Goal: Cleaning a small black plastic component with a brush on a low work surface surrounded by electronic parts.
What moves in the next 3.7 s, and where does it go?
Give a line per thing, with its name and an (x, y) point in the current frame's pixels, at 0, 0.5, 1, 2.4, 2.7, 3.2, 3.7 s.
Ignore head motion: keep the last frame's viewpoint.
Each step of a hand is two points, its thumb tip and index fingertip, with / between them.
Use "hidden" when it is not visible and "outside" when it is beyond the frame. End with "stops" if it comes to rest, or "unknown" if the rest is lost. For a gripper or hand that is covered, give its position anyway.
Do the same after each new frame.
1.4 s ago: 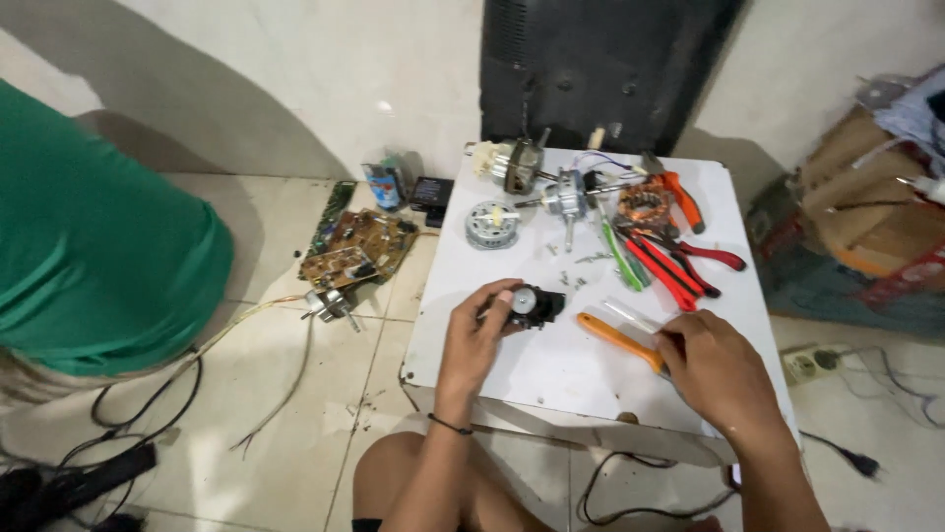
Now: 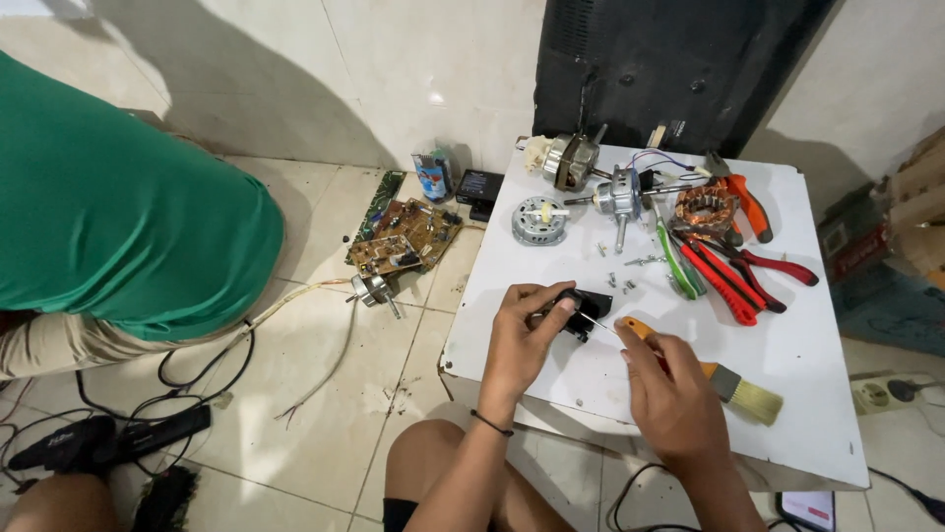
left hand: (571, 306)/(573, 287) (574, 311)/(577, 289) (554, 308)/(569, 295) (558, 318)/(571, 305) stops
right hand: (630, 361)/(621, 325) (635, 362)/(632, 339) (637, 361)/(637, 340) (638, 345)/(636, 347) (639, 335)/(654, 328) (651, 341)/(648, 337) (639, 343)/(642, 363)

